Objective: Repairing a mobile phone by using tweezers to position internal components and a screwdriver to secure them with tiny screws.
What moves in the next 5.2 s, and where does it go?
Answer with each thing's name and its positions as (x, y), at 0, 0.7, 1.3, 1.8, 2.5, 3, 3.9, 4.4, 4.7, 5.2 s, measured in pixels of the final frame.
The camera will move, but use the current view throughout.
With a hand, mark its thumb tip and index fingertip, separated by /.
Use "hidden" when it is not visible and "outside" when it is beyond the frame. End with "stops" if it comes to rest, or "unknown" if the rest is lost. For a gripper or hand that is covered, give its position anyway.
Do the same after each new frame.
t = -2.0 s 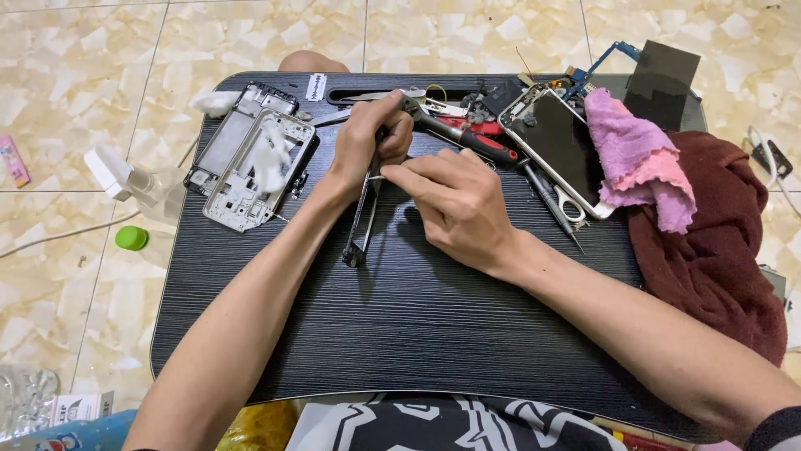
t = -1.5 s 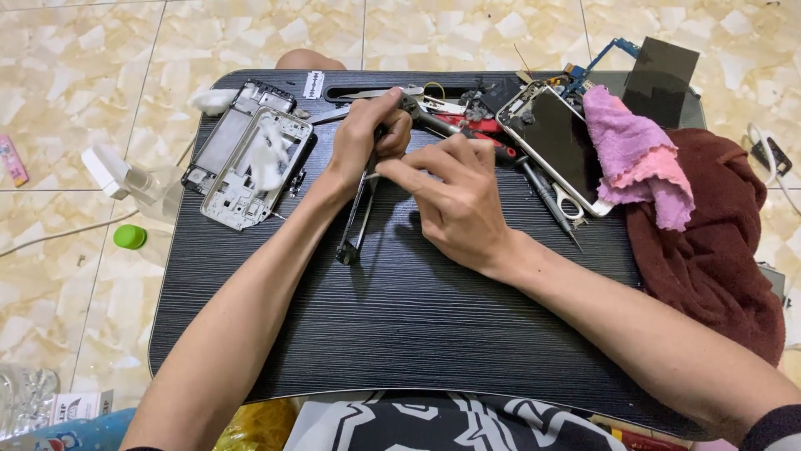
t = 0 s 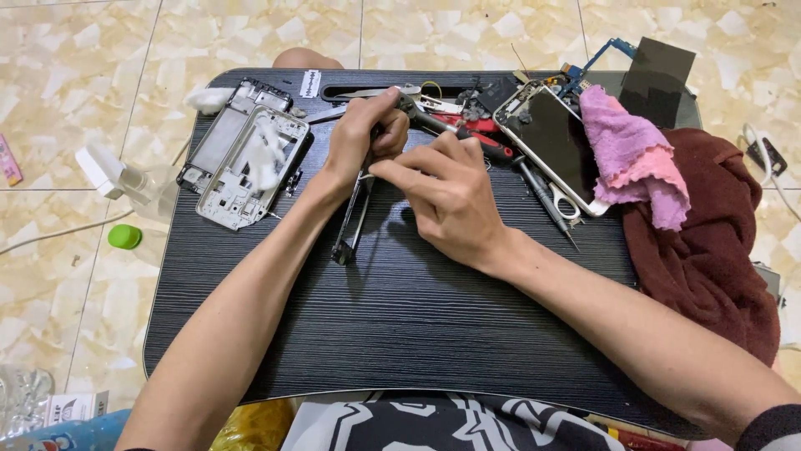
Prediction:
small thin metal blade: (367, 175) (360, 188) (361, 185) (362, 182) (361, 182) (359, 187) (362, 182) (364, 182) (365, 178) (359, 192)
right hand: (404, 168)/(370, 169) (397, 178)/(365, 181) (399, 189)/(369, 180) (402, 186)/(372, 177) (397, 182)/(364, 177) (398, 184)/(364, 178) (398, 183)/(364, 175) (401, 183)/(369, 177) (403, 179)/(368, 173) (398, 189)/(366, 183)

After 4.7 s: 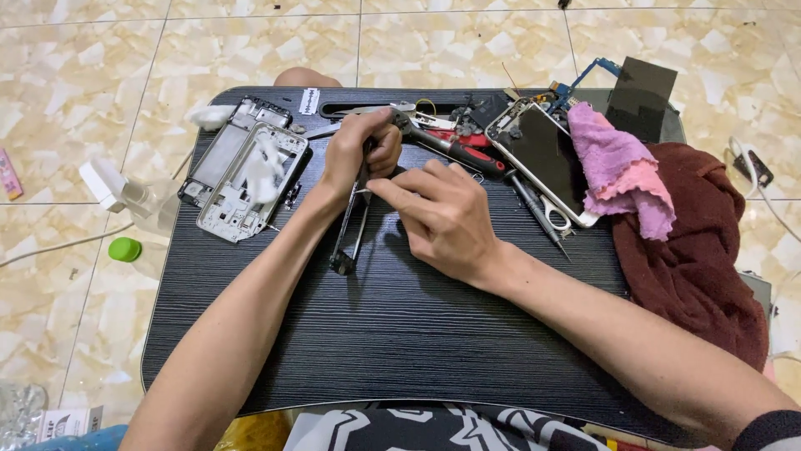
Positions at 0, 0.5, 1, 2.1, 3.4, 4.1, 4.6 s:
small thin metal blade: (363, 190) (357, 204) (360, 195) (356, 211) (355, 213) (351, 222) (352, 223)
right hand: (400, 191)/(366, 186) (395, 201)/(364, 195) (396, 196)/(363, 191) (393, 210)/(360, 206) (393, 215)/(360, 210) (390, 222)/(358, 216) (392, 225)/(358, 218)

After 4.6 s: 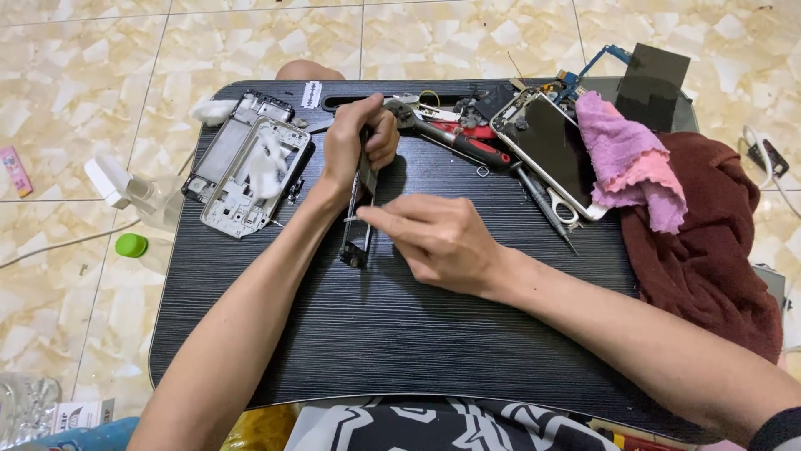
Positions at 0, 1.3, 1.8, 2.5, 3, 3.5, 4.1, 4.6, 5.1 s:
small thin metal blade: (353, 218) (374, 172) (372, 172) (380, 159) (372, 167) (373, 170) (377, 159) (372, 169) (375, 158)
left hand: (378, 95)/(368, 154) (379, 85)/(379, 155) (375, 81)/(388, 146) (371, 87)/(400, 116) (368, 87)/(398, 114) (364, 85)/(391, 114) (372, 88)/(395, 121) stops
right hand: (393, 220)/(359, 213) (407, 182)/(385, 168) (405, 180)/(382, 167) (409, 170)/(389, 154) (404, 180)/(383, 164) (404, 184)/(382, 166) (408, 177)/(384, 155) (404, 187)/(379, 166) (405, 177)/(382, 158)

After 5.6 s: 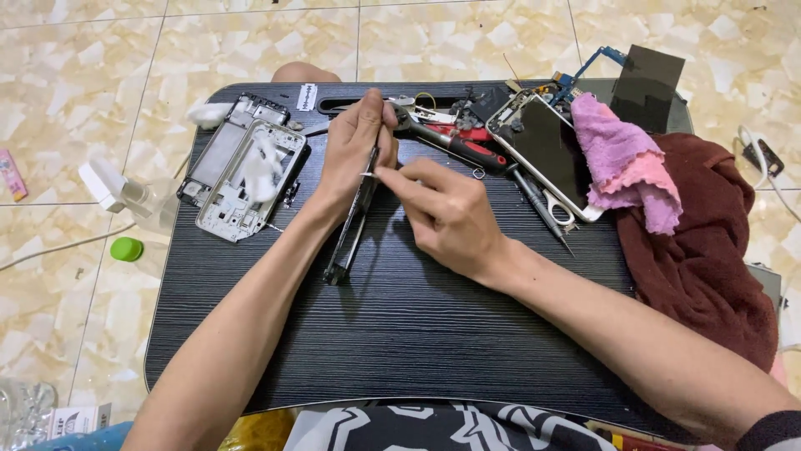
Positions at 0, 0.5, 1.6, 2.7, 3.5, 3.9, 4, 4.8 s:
small thin metal blade: (369, 174) (373, 169) (373, 168) (369, 181) (370, 180) (368, 189) (364, 197) (373, 202)
right hand: (403, 180)/(372, 172) (404, 176)/(377, 167) (404, 188)/(380, 165) (407, 188)/(377, 179) (404, 194)/(377, 176) (405, 193)/(374, 183) (401, 202)/(370, 193) (406, 203)/(383, 200)

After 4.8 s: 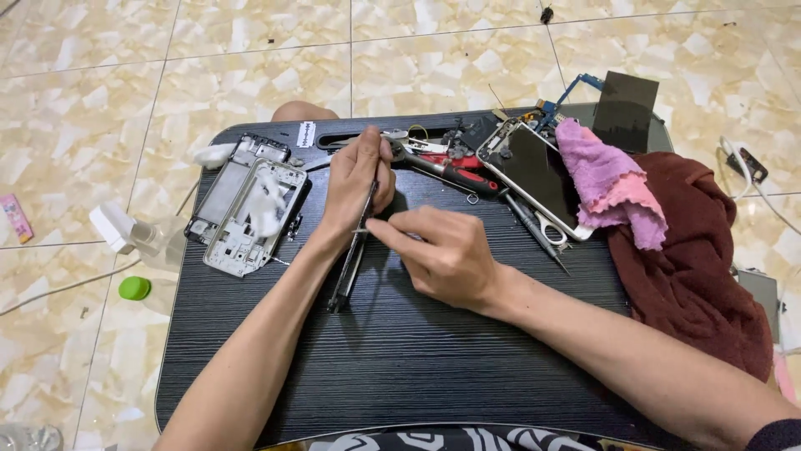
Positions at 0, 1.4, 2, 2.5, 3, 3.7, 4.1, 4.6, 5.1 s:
black phone body: (357, 244) (359, 243) (355, 242) (356, 238) (348, 237) (346, 233) stops
small thin metal blade: (362, 229) (366, 220) (363, 217) (367, 209) (355, 213) (362, 190) (357, 204) (352, 206) (358, 198)
left hand: (366, 131)/(393, 159) (367, 132)/(392, 161) (363, 129)/(389, 159) (364, 126)/(389, 156) (357, 126)/(384, 156) (356, 121)/(383, 151) stops
right hand: (393, 229)/(371, 227) (401, 221)/(372, 216) (398, 220)/(370, 215) (400, 216)/(378, 208) (389, 219)/(365, 212) (397, 198)/(367, 187) (392, 210)/(361, 201) (390, 212)/(355, 205) (396, 206)/(364, 196)

